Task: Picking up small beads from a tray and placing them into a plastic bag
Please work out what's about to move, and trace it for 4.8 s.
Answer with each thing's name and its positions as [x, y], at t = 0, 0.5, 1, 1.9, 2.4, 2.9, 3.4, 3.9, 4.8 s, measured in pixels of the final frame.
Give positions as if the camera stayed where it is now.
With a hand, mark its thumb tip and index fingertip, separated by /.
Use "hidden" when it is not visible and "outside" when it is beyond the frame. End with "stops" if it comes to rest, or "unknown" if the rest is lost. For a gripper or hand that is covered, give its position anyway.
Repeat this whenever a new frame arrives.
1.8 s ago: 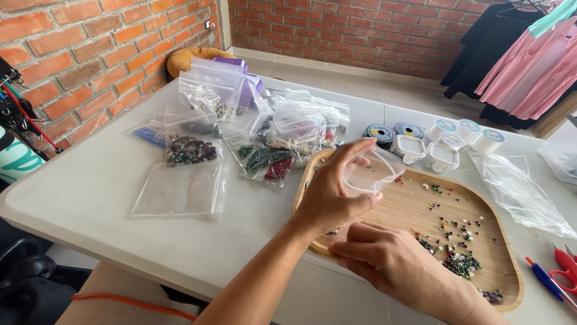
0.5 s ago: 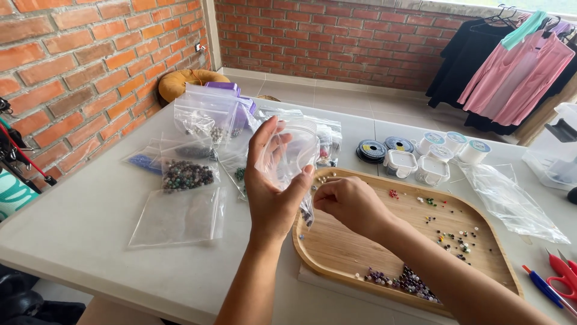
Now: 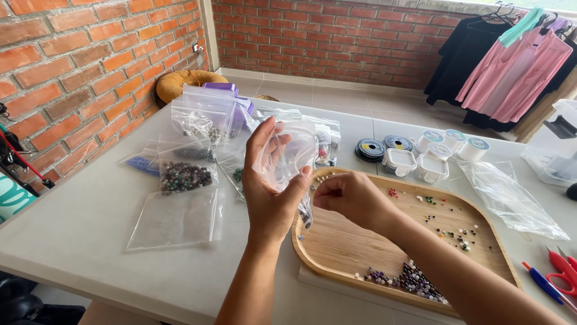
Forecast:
small clear zip bag with a few pale purple beads: [288, 162] [354, 188] [369, 202] [381, 219] [379, 216] [381, 225] [376, 220] [376, 216] [380, 221]
left hand: [309, 170]/[273, 121] [359, 213]/[344, 137] [361, 226]/[368, 155] [370, 242]/[388, 175] [382, 243]/[386, 174] [382, 253]/[397, 185] [370, 243]/[389, 178] [368, 239]/[385, 176] [371, 245]/[392, 185]
right hand: [318, 205]/[318, 205] [357, 277]/[359, 283] [370, 276]/[375, 284] [388, 274]/[393, 275] [367, 279]/[366, 284] [406, 240]/[407, 239] [384, 273]/[388, 272] [383, 269]/[387, 275] [391, 272]/[398, 276]

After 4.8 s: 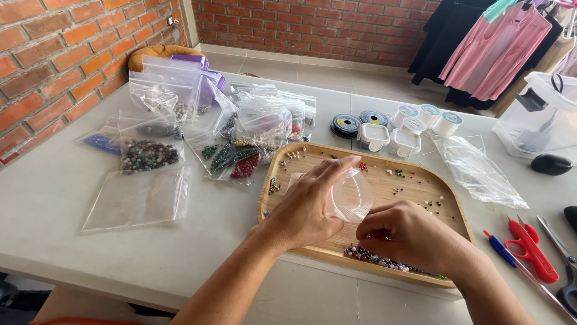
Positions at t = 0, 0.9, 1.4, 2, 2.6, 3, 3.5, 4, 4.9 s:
small clear zip bag with a few pale purple beads: [346, 194] [326, 165] [324, 162] [334, 173] [337, 173] [342, 182] [337, 174] [338, 174] [317, 158]
left hand: [338, 219]/[358, 158] [323, 190]/[326, 128] [319, 188]/[322, 126] [327, 198]/[335, 136] [330, 197]/[338, 138] [334, 207]/[347, 145] [330, 198]/[339, 136] [328, 199]/[341, 137] [315, 184]/[314, 122]
right hand: [357, 244]/[365, 247] [327, 247]/[316, 241] [334, 252]/[318, 248] [337, 251]/[325, 244] [343, 242]/[330, 229] [364, 178]/[362, 165] [336, 256]/[340, 257] [337, 248]/[349, 255] [313, 251]/[316, 256]

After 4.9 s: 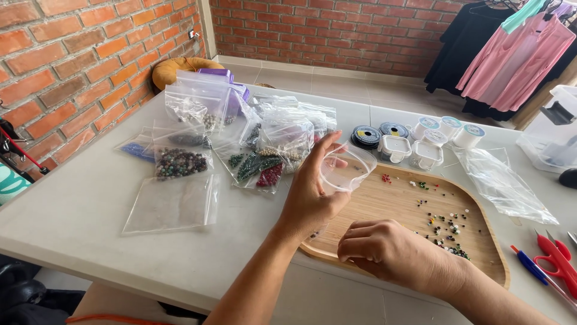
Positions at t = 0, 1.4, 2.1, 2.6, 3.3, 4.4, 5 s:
small clear zip bag with a few pale purple beads: [344, 169] [313, 163] [287, 152] [287, 148] [287, 152] [291, 150] [292, 154]
left hand: [342, 193]/[342, 135] [323, 177]/[303, 111] [302, 165]/[269, 108] [302, 166]/[269, 109] [303, 168]/[272, 109] [305, 168]/[271, 111] [307, 171]/[278, 112]
right hand: [341, 258]/[343, 263] [388, 280]/[372, 249] [311, 204]/[320, 204] [322, 181]/[315, 181] [335, 175]/[330, 172] [323, 177]/[324, 178] [370, 171]/[370, 173]

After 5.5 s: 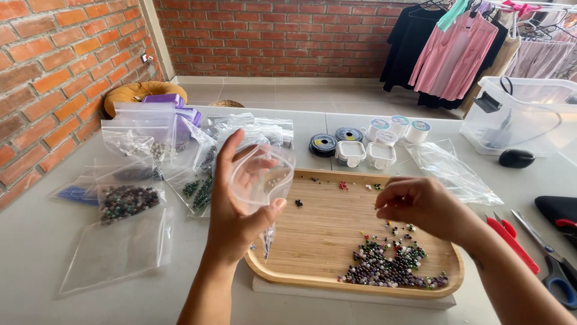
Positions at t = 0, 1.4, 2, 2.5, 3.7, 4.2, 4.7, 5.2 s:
small clear zip bag with a few pale purple beads: [263, 182] [231, 157] [226, 156] [318, 192] [339, 212] stops
left hand: [280, 203]/[243, 134] [231, 151]/[195, 110] [223, 148]/[190, 109] [330, 217]/[314, 146] [347, 243]/[345, 173] [350, 239]/[345, 171] [349, 240]/[345, 171] [346, 242]/[348, 176]
right hand: [378, 214]/[378, 213] [316, 239]/[321, 240] [278, 215]/[284, 211] [362, 261]/[362, 265] [384, 239]/[379, 236] [358, 246]/[365, 251] [360, 252]/[365, 250] [379, 222]/[377, 219]

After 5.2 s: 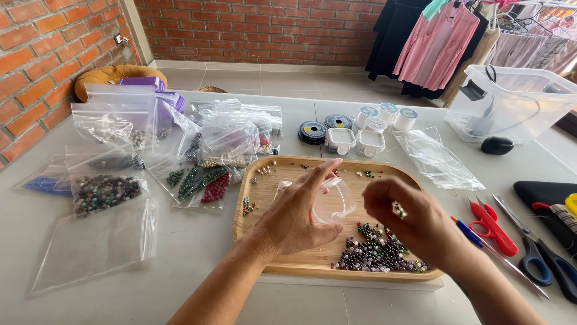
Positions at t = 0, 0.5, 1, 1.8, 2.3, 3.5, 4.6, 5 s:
small clear zip bag with a few pale purple beads: [329, 200] [326, 200] [327, 200] [320, 189] [311, 180] [322, 197] stops
left hand: [339, 228]/[341, 161] [336, 228]/[342, 162] [335, 227]/[340, 164] [328, 211]/[326, 151] [320, 201]/[312, 144] [332, 229]/[327, 151] [327, 219]/[321, 147] [327, 225]/[325, 150]
right hand: [371, 208]/[370, 204] [351, 242]/[353, 244] [351, 243]/[355, 247] [320, 253]/[321, 256] [300, 269]/[295, 270] [344, 253]/[345, 254] [321, 260]/[321, 269] [337, 197]/[336, 191]

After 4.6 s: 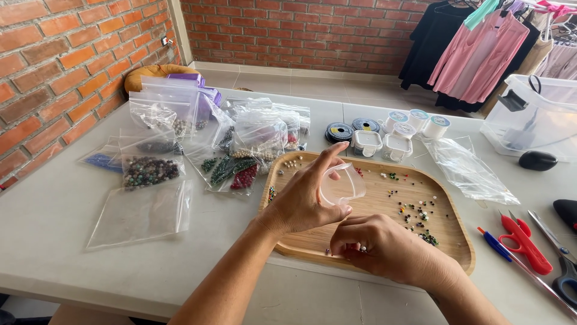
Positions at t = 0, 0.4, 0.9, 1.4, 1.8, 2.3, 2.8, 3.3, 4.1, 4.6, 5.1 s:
small clear zip bag with a few pale purple beads: [340, 185] [341, 188] [338, 182] [337, 178] [325, 167] [269, 139] [264, 137] [263, 137] [264, 141] [261, 138] [261, 137]
left hand: [348, 212]/[347, 143] [347, 217]/[350, 146] [346, 210]/[344, 139] [346, 208]/[341, 133] [337, 192]/[324, 123] [281, 147]/[251, 88] [277, 147]/[241, 87] [277, 147]/[239, 88] [279, 148]/[242, 90] [274, 148]/[237, 88] [273, 147]/[236, 88]
right hand: [338, 250]/[338, 259] [359, 190]/[358, 184] [323, 253]/[318, 254] [366, 213]/[371, 220] [367, 193]/[354, 187] [348, 292]/[336, 262] [293, 219]/[291, 209] [301, 187]/[300, 189] [303, 218]/[301, 216] [299, 212]/[300, 220] [284, 199]/[279, 205]

